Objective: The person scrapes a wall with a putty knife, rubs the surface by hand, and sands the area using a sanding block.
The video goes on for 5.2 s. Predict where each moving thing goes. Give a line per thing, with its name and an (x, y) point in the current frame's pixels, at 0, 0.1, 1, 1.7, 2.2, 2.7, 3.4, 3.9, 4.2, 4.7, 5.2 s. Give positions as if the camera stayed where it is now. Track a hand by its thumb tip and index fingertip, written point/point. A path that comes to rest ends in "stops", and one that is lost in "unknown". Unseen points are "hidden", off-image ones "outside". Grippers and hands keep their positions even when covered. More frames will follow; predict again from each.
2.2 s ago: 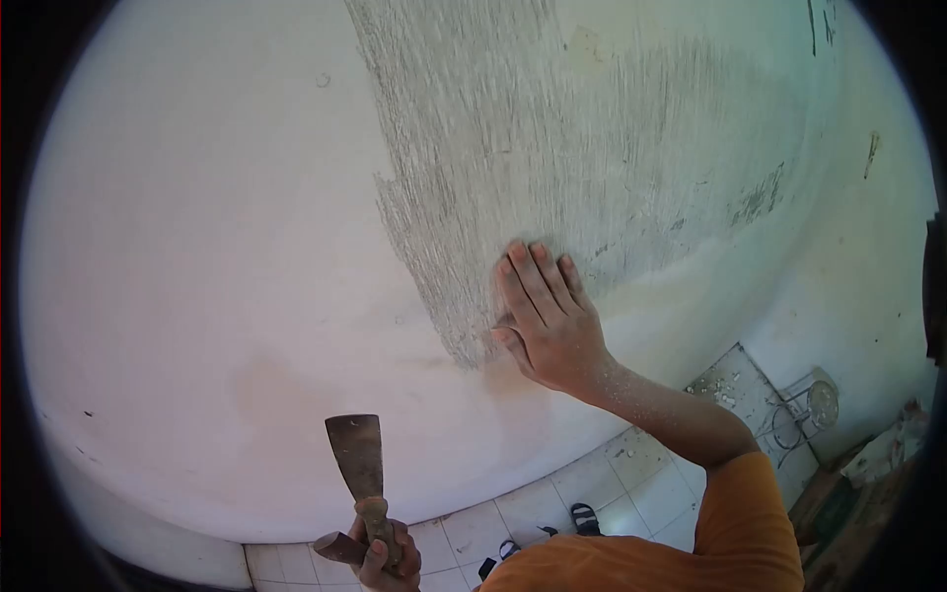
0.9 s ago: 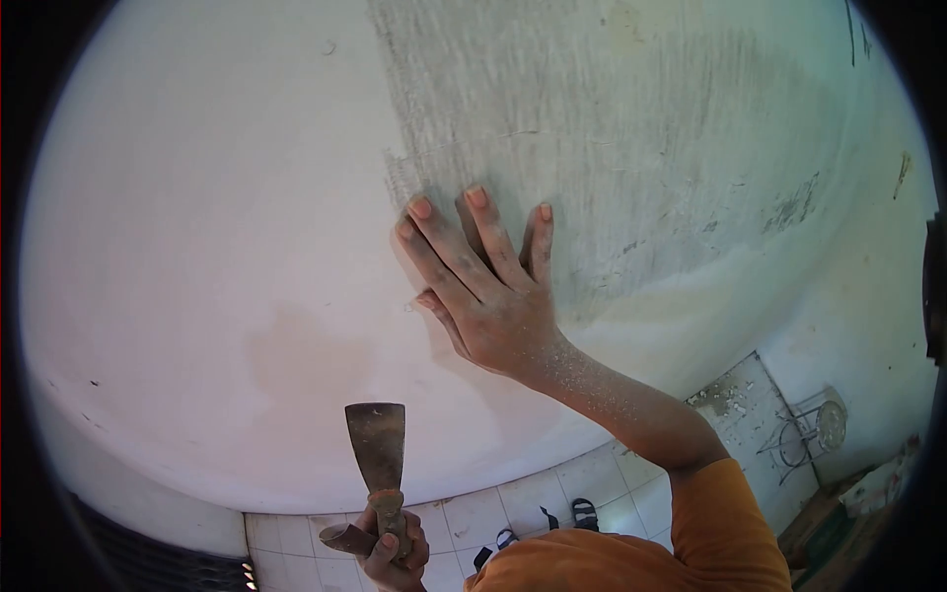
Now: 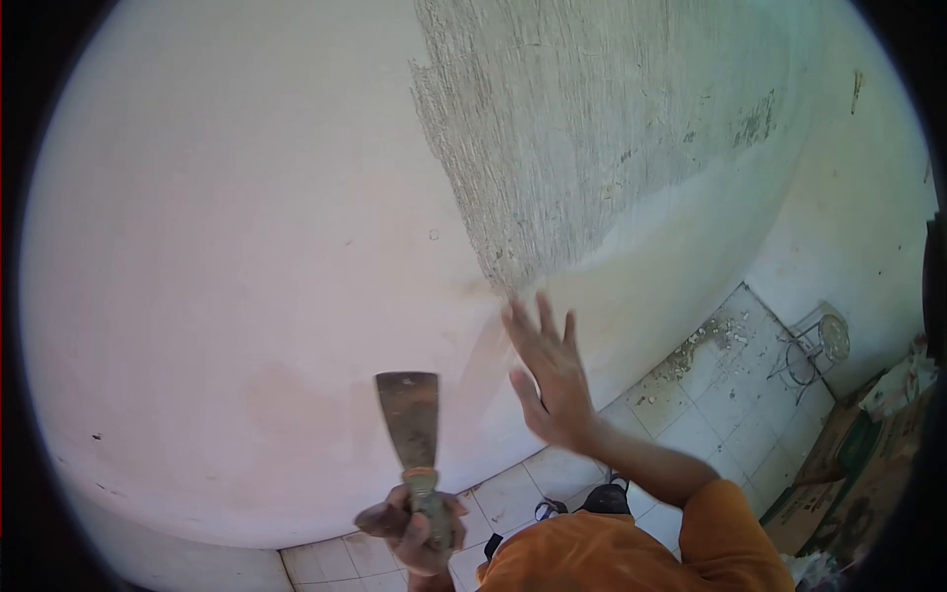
dark rusty putty knife: (413, 426) (451, 412) (525, 211) (515, 218) (522, 201) (503, 147) (479, 113) (492, 124) (506, 301) (588, 449) (558, 508)
plaster-crusted putty knife: (388, 521) (420, 517) (605, 340) (603, 321) (607, 304) (621, 263) (649, 238) (632, 243) (587, 380) (568, 444) (531, 497)
left hand: (416, 516)/(406, 480) (453, 508)/(437, 482) (594, 291)/(591, 272) (573, 292)/(568, 270) (577, 277)/(572, 258) (581, 259)/(564, 225) (579, 255)/(573, 203) (585, 248)/(573, 210) (567, 370)/(571, 346) (565, 442)/(561, 435) (544, 499)/(527, 502)
right hand: (508, 374)/(508, 317) (520, 436)/(492, 400) (606, 370)/(580, 332) (576, 375)/(565, 353) (596, 326)/(583, 343) (595, 296)/(575, 338) (625, 261)/(579, 274) (597, 294)/(575, 292) (578, 397)/(569, 397) (587, 464)/(573, 446) (584, 512)/(566, 502)

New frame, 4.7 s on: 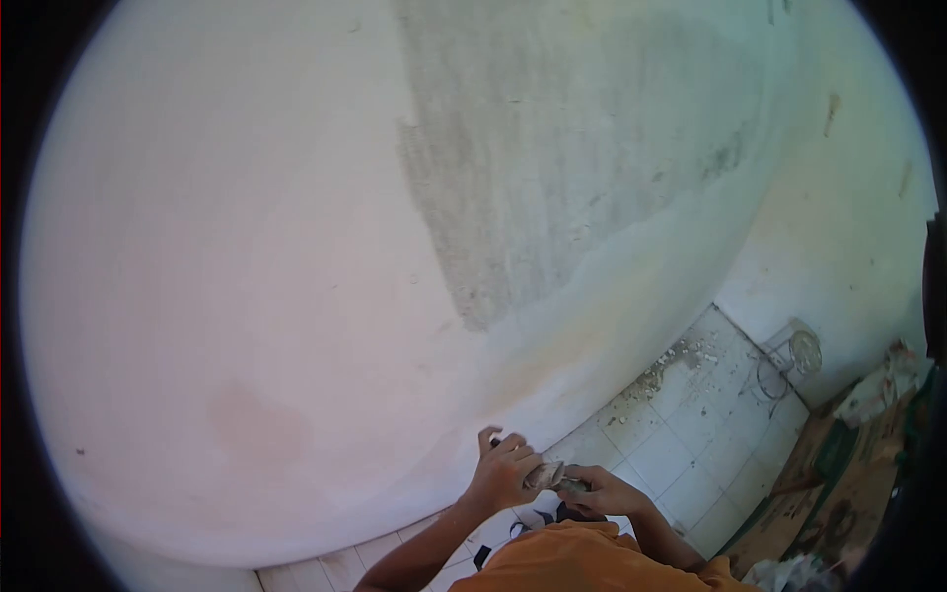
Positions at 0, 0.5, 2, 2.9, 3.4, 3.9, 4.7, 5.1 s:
dark rusty putty knife: (559, 481) (534, 533) (564, 565) (495, 344) (485, 342) (489, 338) (486, 340) (482, 331)
plaster-crusted putty knife: (540, 477) (507, 524) outside (573, 425) (570, 410) stops
left hand: (537, 475)/(533, 468) (520, 525)/(504, 528) outside (555, 400)/(550, 393) (547, 399)/(534, 393) (546, 390)/(532, 384) (547, 396)/(532, 390) (544, 399)/(528, 389)
right hand: (559, 495)/(545, 478) (559, 537)/(541, 527) (605, 590)/(581, 572) (563, 425)/(559, 432) (546, 419)/(553, 433) (553, 435)/(551, 431) (552, 443)/(545, 439) (549, 441)/(546, 445)

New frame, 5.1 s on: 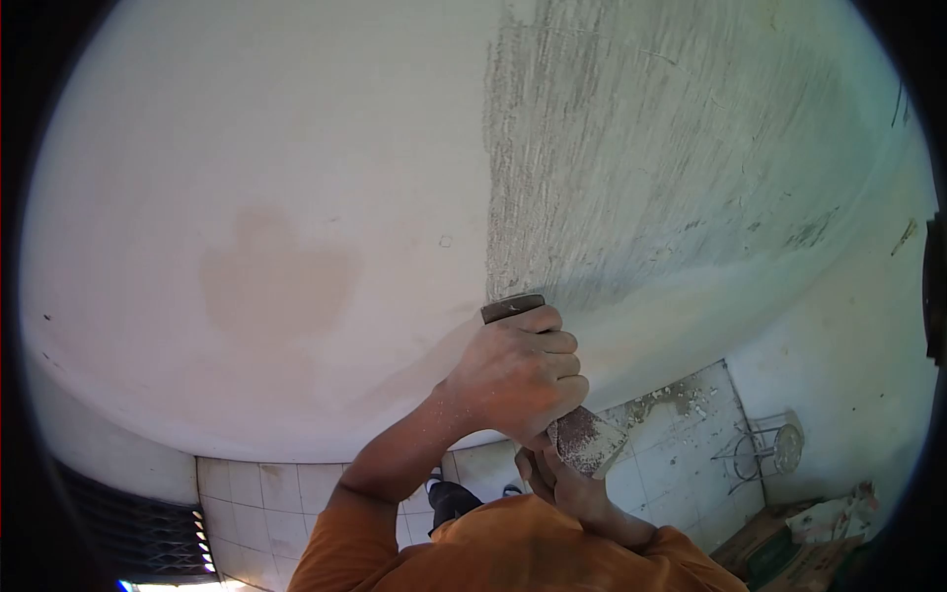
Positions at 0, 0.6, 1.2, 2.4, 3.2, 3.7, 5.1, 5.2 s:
dark rusty putty knife: (513, 309) (521, 299) (519, 305) (529, 274) (514, 258) (535, 244) (548, 233) (546, 237)
plaster-crusted putty knife: (582, 437) (589, 432) (580, 442) (612, 433) (615, 418) (622, 411) (675, 428) (652, 421)
left hand: (554, 416)/(542, 398) (563, 406)/(550, 389) (552, 420)/(543, 397) (568, 412)/(560, 380) (577, 406)/(567, 370) (589, 378)/(568, 357) (606, 384)/(585, 353) (603, 390)/(585, 364)
right hand: (538, 460)/(532, 462) (538, 448)/(537, 448) (538, 460)/(541, 452) (559, 466)/(561, 448) (549, 460)/(549, 427) (559, 421)/(557, 436) (596, 416)/(574, 452) (577, 428)/(556, 439)

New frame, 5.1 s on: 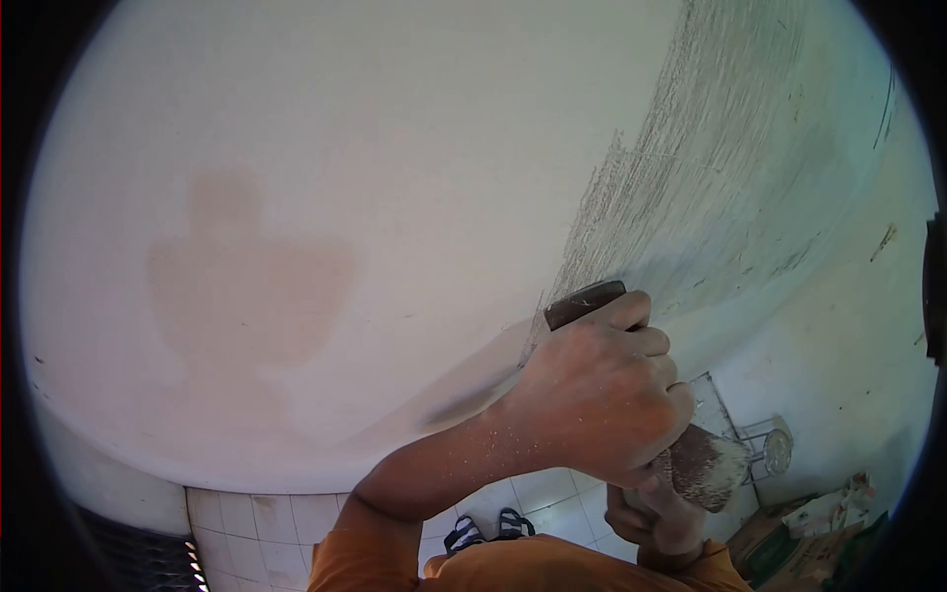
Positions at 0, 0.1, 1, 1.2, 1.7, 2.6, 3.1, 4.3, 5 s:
dark rusty putty knife: (586, 305) (583, 307) (586, 295) (573, 315) (594, 339) (578, 292) (586, 293) (583, 293) (605, 291)
plaster-crusted putty knife: (698, 463) (679, 460) (675, 469) (655, 467) (647, 517) (661, 463) (670, 472) (601, 510) (607, 522)
left hand: (641, 434)/(625, 412) (638, 438)/(623, 419) (628, 412)/(621, 408) (623, 409)/(615, 404) (654, 438)/(644, 445) (616, 399)/(611, 398) (635, 402)/(623, 400) (606, 443)/(613, 424) (617, 442)/(638, 421)
right hand: (633, 459)/(611, 487) (616, 470)/(592, 478) (616, 450)/(582, 506) (599, 457)/(567, 490) (622, 450)/(610, 432) (556, 484)/(559, 468) (576, 472)/(568, 473) (637, 491)/(589, 447) (631, 484)/(602, 445)

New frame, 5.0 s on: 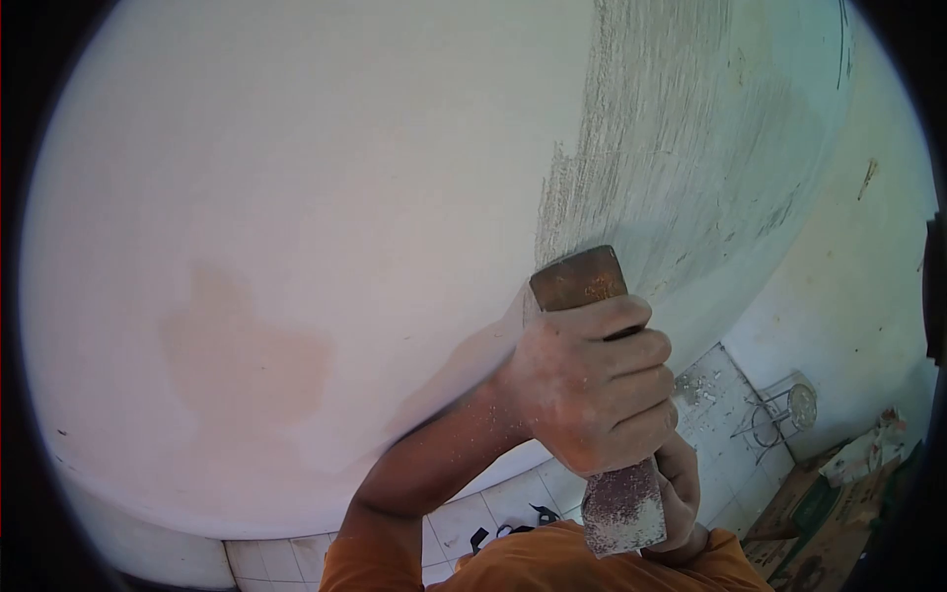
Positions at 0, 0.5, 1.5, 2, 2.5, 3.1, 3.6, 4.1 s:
dark rusty putty knife: (582, 284) (577, 282) (583, 226) (606, 161) (612, 163) (624, 74) (622, 56) (613, 91)
plaster-crusted putty knife: (621, 499) (623, 479) (658, 459) (694, 433) (690, 444) (725, 390) (746, 371) (728, 396)
left hand: (618, 422)/(633, 399) (617, 415)/(619, 394) (645, 397)/(645, 371) (674, 373)/(673, 338) (708, 357)/(693, 329) (757, 322)/(734, 260) (736, 315)/(732, 269) (719, 323)/(715, 300)
right hand: (639, 460)/(605, 427) (638, 441)/(601, 406) (666, 427)/(624, 397) (675, 438)/(643, 374) (675, 437)/(668, 372) (755, 381)/(681, 275) (727, 410)/(666, 300) (730, 371)/(660, 346)

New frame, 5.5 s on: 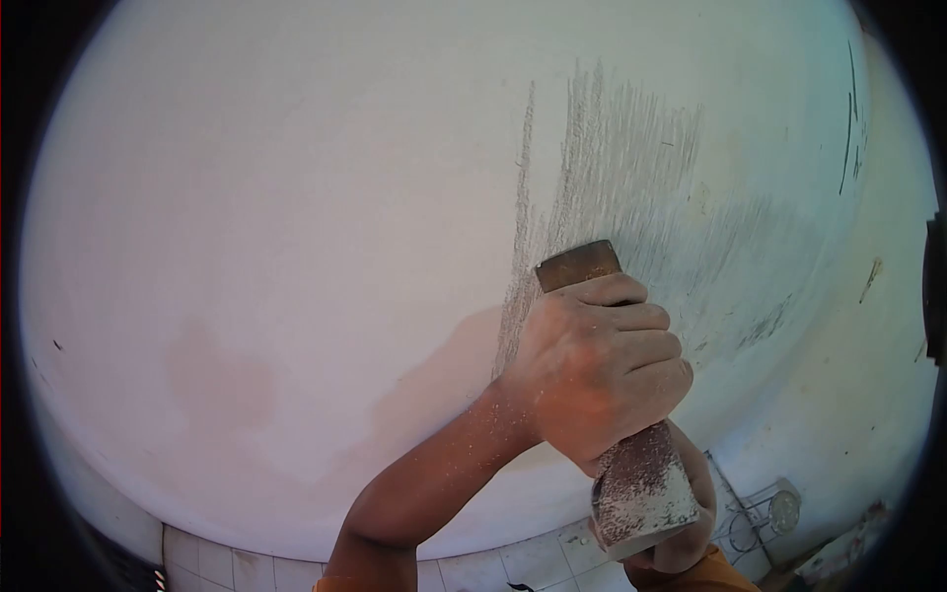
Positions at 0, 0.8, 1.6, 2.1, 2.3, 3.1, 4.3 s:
dark rusty putty knife: (579, 268) (568, 284) (592, 223) (602, 145) (596, 123) (602, 147) (578, 258)
plaster-crusted putty knife: (641, 478) (610, 490) (677, 430) (714, 369) (727, 351) (712, 367) (629, 463)
left hand: (638, 430)/(628, 396) (624, 434)/(612, 403) (654, 380)/(657, 341) (661, 327)/(672, 283) (708, 361)/(674, 265) (707, 339)/(673, 253) (633, 429)/(626, 384)
right hand: (614, 484)/(606, 424) (618, 469)/(590, 425) (674, 419)/(623, 397) (711, 392)/(644, 360) (712, 391)/(649, 364) (700, 390)/(657, 387) (623, 478)/(592, 456)

